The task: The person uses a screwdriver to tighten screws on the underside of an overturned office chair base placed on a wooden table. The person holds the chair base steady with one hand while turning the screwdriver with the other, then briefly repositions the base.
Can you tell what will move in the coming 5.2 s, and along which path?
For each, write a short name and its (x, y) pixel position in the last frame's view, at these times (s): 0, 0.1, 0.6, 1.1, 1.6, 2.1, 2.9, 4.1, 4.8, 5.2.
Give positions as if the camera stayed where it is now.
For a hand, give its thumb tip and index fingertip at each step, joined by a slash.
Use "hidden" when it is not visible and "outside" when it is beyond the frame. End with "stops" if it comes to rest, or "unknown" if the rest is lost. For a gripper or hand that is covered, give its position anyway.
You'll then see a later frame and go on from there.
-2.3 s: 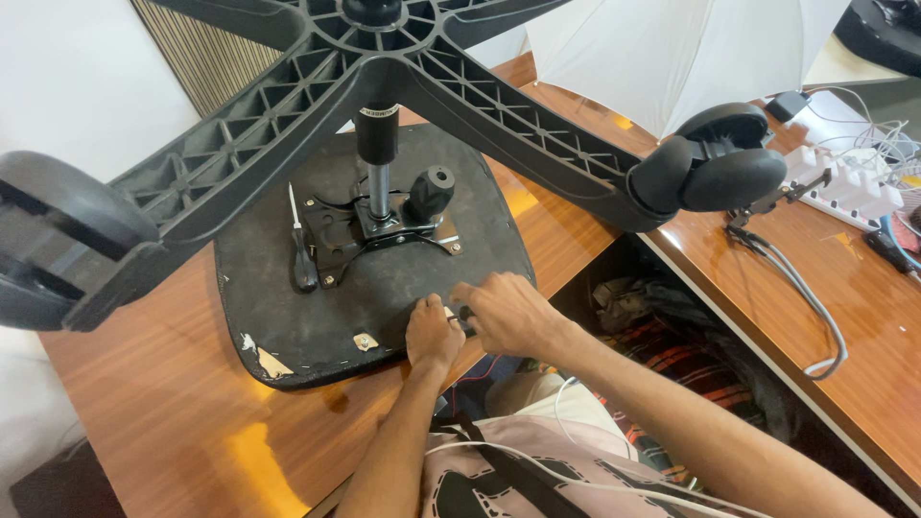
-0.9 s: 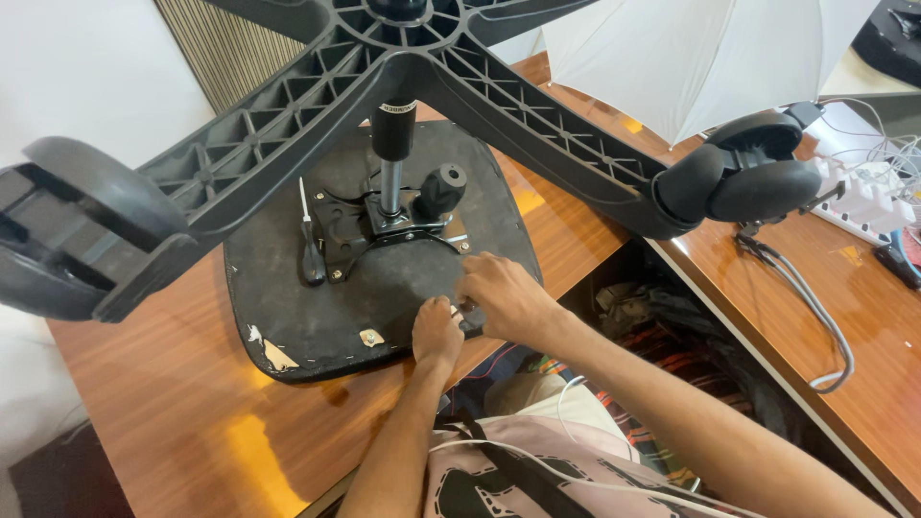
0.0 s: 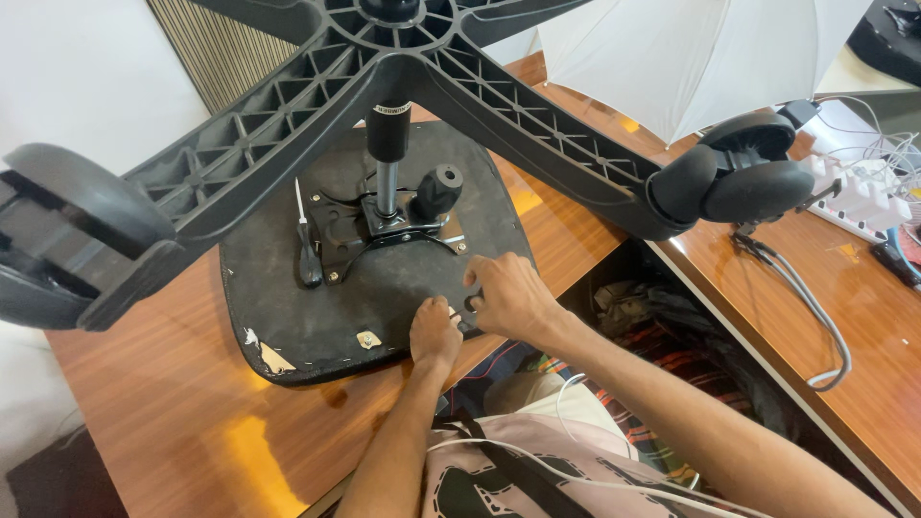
long black-handled screwdriver: (473, 302) (474, 302) (468, 309) (475, 307) (475, 309) (472, 313) hidden hidden (468, 317) (464, 322)
right hand: (477, 303)/(475, 282) (484, 304)/(474, 283) (479, 313)/(475, 293) (485, 300)/(503, 304) (482, 302)/(499, 303) (475, 310)/(479, 303) (446, 303)/(459, 287) (471, 317)/(480, 305) (489, 324)/(473, 306) (475, 310)/(491, 307)

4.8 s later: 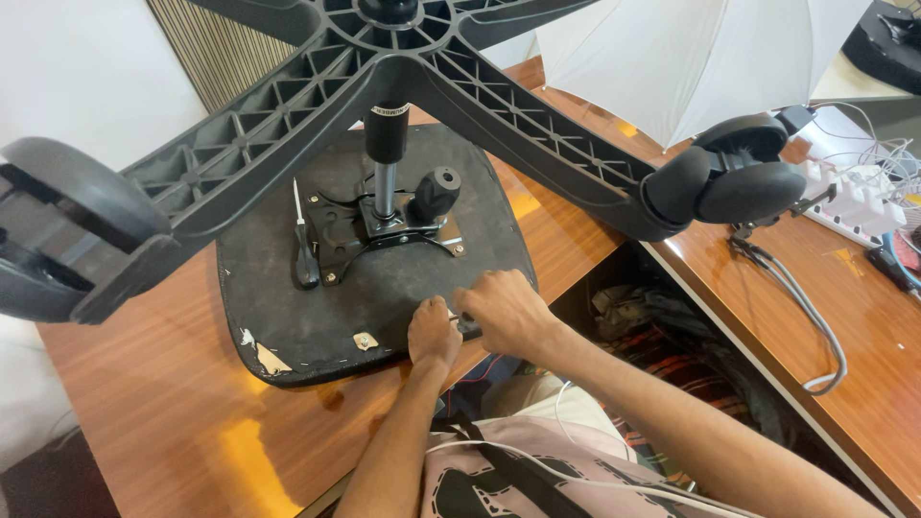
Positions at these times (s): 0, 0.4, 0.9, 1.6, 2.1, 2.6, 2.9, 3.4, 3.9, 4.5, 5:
black office chair with wheeled base: (384, 200) (383, 200) (382, 200) (385, 202) (385, 198) (388, 203) (397, 197) (394, 192) stops
long black-handled screwdriver: (466, 317) (462, 321) (458, 313) (466, 306) (471, 298) (467, 320) (469, 324) (485, 319) (533, 272) (587, 315) (563, 293)
left hand: (452, 320)/(443, 311) (454, 319)/(445, 310) (450, 321)/(446, 313) (454, 320)/(447, 313) (452, 321)/(444, 313) (449, 316)/(451, 315) (454, 322)/(452, 305) (452, 325)/(444, 299) (452, 332)/(445, 306) (476, 367)/(447, 316) (481, 321)/(437, 311)
right hand: (487, 324)/(472, 306) (473, 309)/(490, 307) (459, 306)/(491, 324) (485, 311)/(467, 306) (475, 291)/(479, 273) (452, 300)/(468, 294) (471, 338)/(472, 314) (481, 326)/(489, 307) (545, 259)/(553, 266) (545, 275)/(554, 282) (520, 252)/(538, 264)

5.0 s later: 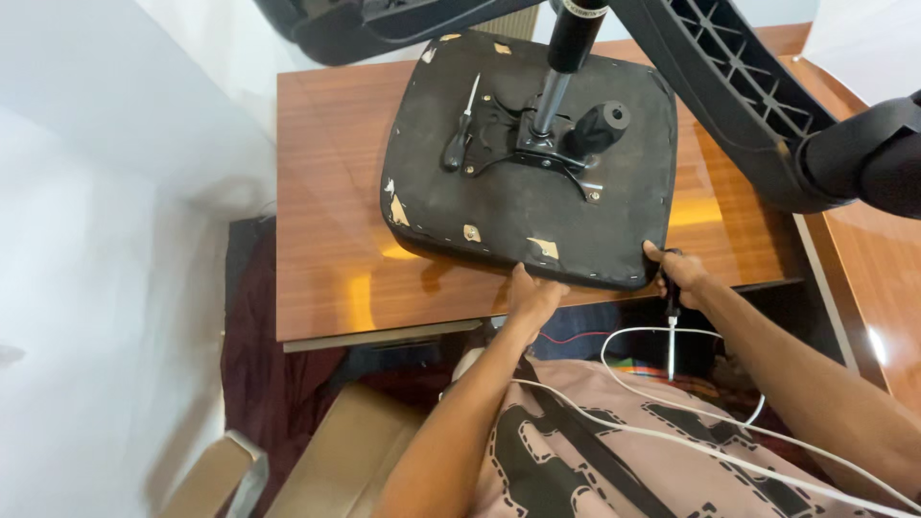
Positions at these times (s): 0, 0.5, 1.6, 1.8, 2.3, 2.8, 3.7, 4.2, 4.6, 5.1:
black office chair with wheeled base: (540, 132) (565, 130) (542, 123) (529, 122) (540, 128) (535, 123) (529, 140) (530, 136) (529, 133) (529, 127)
long black-handled screwdriver: (672, 305) (671, 316) (610, 323) (606, 309) (618, 225) (612, 171) (615, 168) (596, 171) (587, 167) (574, 166)
left hand: (563, 288)/(528, 263) (542, 266)/(536, 262) (523, 306)/(484, 243) (523, 309)/(476, 248) (523, 309)/(482, 246) (545, 307)/(539, 221) (548, 274)/(536, 213) stops
right hand: (643, 244)/(657, 264) (635, 266)/(640, 282) (545, 301)/(562, 314) (570, 307)/(559, 308) (602, 217)/(596, 181) (607, 162)/(622, 139) (609, 168)/(639, 136) (592, 172)/(617, 142) (577, 168)/(602, 137) (577, 163)/(581, 156)

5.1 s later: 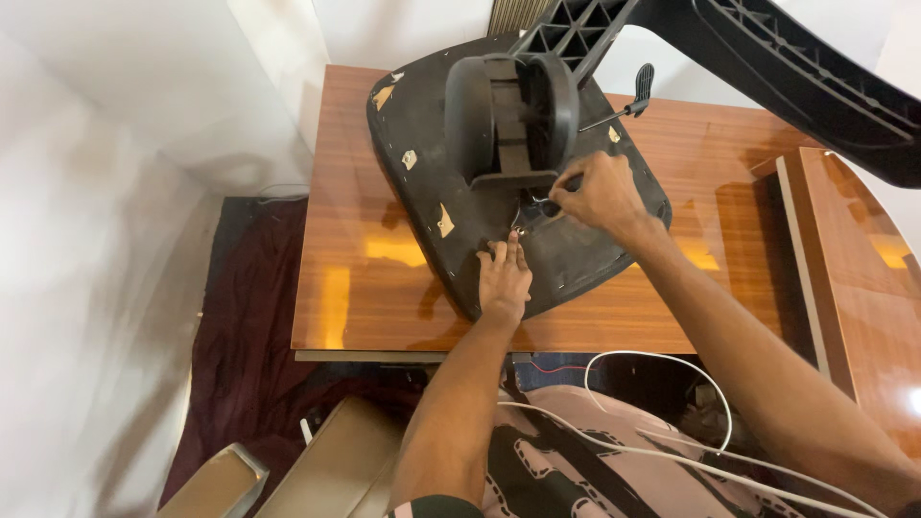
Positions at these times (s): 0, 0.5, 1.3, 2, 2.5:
long black-handled screwdriver: (555, 197) (540, 207) (534, 212) (532, 216) (543, 225)
left hand: (524, 299)/(515, 244) (521, 298)/(517, 246) (508, 283)/(518, 236) (511, 310)/(515, 235) (514, 305)/(514, 236)
right hand: (559, 194)/(564, 189) (547, 205)/(542, 196) (520, 200)/(555, 219) (534, 213)/(554, 205) (556, 226)/(543, 219)

